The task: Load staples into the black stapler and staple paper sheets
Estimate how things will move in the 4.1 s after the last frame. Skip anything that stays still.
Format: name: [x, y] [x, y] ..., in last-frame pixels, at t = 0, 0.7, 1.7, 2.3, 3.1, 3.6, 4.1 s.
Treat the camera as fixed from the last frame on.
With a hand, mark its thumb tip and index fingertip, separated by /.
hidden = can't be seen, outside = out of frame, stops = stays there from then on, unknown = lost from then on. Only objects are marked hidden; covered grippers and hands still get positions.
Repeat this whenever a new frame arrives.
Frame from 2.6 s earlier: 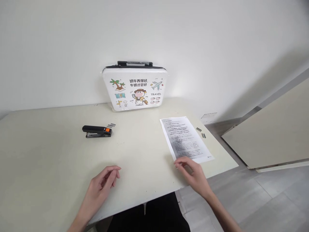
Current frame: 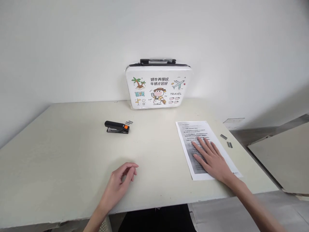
printed paper sheets: [199, 151] [182, 164] [106, 176] stops
left hand: [134, 169]/[138, 170] [135, 170]/[139, 170] [117, 166]/[117, 150] [108, 155]/[108, 142] [95, 156]/[93, 145] [94, 155]/[92, 145] [91, 154]/[91, 145]

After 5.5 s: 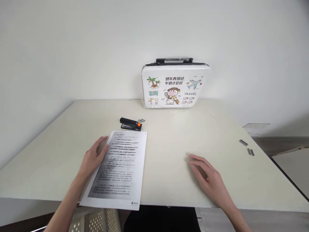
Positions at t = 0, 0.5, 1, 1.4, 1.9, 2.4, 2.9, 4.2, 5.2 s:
black stapler with orange button: [131, 124] [131, 124] [131, 124] [131, 125] [131, 123] [172, 144] [191, 156] stops
left hand: [108, 145]/[107, 137] [108, 145]/[107, 137] [111, 142]/[110, 134] [131, 125]/[134, 120] [129, 125]/[130, 121] [170, 146]/[171, 141] [193, 161]/[191, 156] [179, 164]/[174, 160] [176, 161]/[172, 158]
right hand: [194, 168]/[189, 167] [194, 168]/[188, 166] [194, 168]/[188, 167] [193, 168]/[188, 167] [194, 168]/[188, 167] [198, 163]/[194, 156] [209, 157]/[200, 154] [206, 157]/[199, 155] [208, 155]/[199, 154]

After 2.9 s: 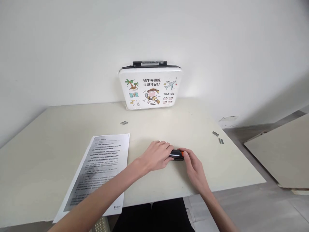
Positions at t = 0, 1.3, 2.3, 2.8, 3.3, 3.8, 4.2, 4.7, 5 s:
left hand: [173, 158]/[171, 154] [161, 163]/[157, 160] [158, 160]/[154, 159] [151, 159]/[148, 158] [148, 160]/[149, 157] [146, 161]/[144, 159] [149, 162]/[150, 159] [123, 131]/[124, 127] [123, 126]/[122, 126]

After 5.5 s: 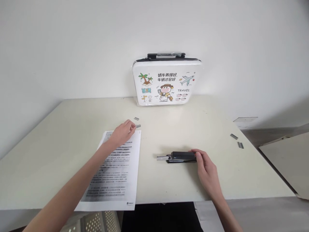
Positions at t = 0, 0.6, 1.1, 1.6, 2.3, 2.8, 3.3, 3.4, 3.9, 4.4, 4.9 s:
black stapler with orange button: [183, 157] [183, 156] [182, 156] [183, 155] [183, 155] [183, 156] [183, 157] [182, 158] [181, 158] [180, 159] [179, 148]
printed paper sheets: [113, 166] [113, 166] [113, 166] [113, 166] [113, 166] [113, 166] [113, 166] [113, 166] [113, 166] [126, 173] [141, 184]
silver strip of staples: [138, 126] [152, 152] [151, 150] [157, 149] [161, 156] [163, 156] hidden hidden hidden hidden hidden
left hand: [135, 128]/[133, 131] [149, 150]/[148, 154] [153, 151]/[152, 150] [156, 152]/[159, 149] [161, 158]/[163, 155] [164, 158]/[166, 156] [167, 164]/[166, 161] [172, 163]/[172, 158] [157, 150]/[158, 143] [144, 135]/[140, 134] [160, 142]/[155, 143]
right hand: [198, 153]/[191, 153] [199, 153]/[192, 152] [199, 153]/[192, 151] [200, 151]/[192, 150] [200, 152]/[192, 151] [199, 152]/[192, 151] [199, 154]/[190, 150] [199, 154]/[190, 150] [196, 156]/[190, 150] [180, 161]/[179, 154] [177, 151]/[179, 146]

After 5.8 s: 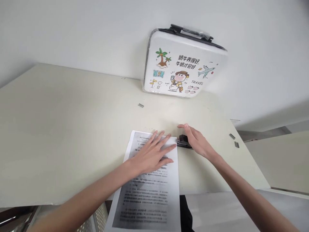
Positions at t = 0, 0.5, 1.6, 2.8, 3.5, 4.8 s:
black stapler with orange button: [185, 140] [182, 141] [182, 142] [186, 146] [176, 124] [142, 105]
printed paper sheets: [149, 179] [149, 180] [150, 180] [143, 176] [138, 179] [200, 135]
left hand: [173, 162]/[178, 147] [174, 164]/[177, 149] [173, 163]/[176, 149] [166, 156]/[168, 143] [116, 184]/[124, 162] [154, 126]/[152, 121]
right hand: [185, 126]/[177, 128] [181, 127]/[174, 128] [178, 128]/[174, 131] [191, 141]/[186, 144] [181, 130]/[181, 125] [205, 141]/[203, 129]

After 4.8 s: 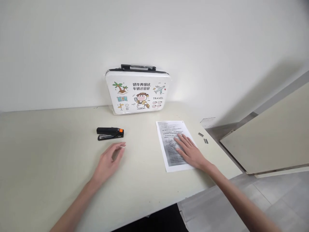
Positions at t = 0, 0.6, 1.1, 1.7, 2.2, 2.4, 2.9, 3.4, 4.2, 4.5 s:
black stapler with orange button: [111, 133] [111, 133] [111, 133] [113, 134] [138, 157] [139, 157] [139, 159] [140, 159] [129, 158] [134, 151]
printed paper sheets: [176, 144] [183, 143] [186, 144] stops
silver strip of staples: hidden hidden hidden hidden hidden hidden [118, 165] [120, 157] [104, 155] hidden
left hand: [123, 149]/[125, 145] [120, 147]/[121, 146] [117, 146]/[118, 147] [100, 145]/[101, 145] [109, 146]/[110, 146] [113, 149]/[115, 149] [104, 146]/[107, 146] [109, 146]/[116, 146] [103, 148]/[108, 146] [108, 151]/[112, 141]
right hand: [178, 149]/[175, 138] [171, 150]/[170, 138] [150, 148]/[145, 139] [122, 139]/[121, 134] [151, 157]/[149, 152] [153, 151]/[147, 153] [153, 151]/[147, 154] [147, 162]/[147, 157] [144, 159]/[136, 158] [147, 154]/[143, 150]

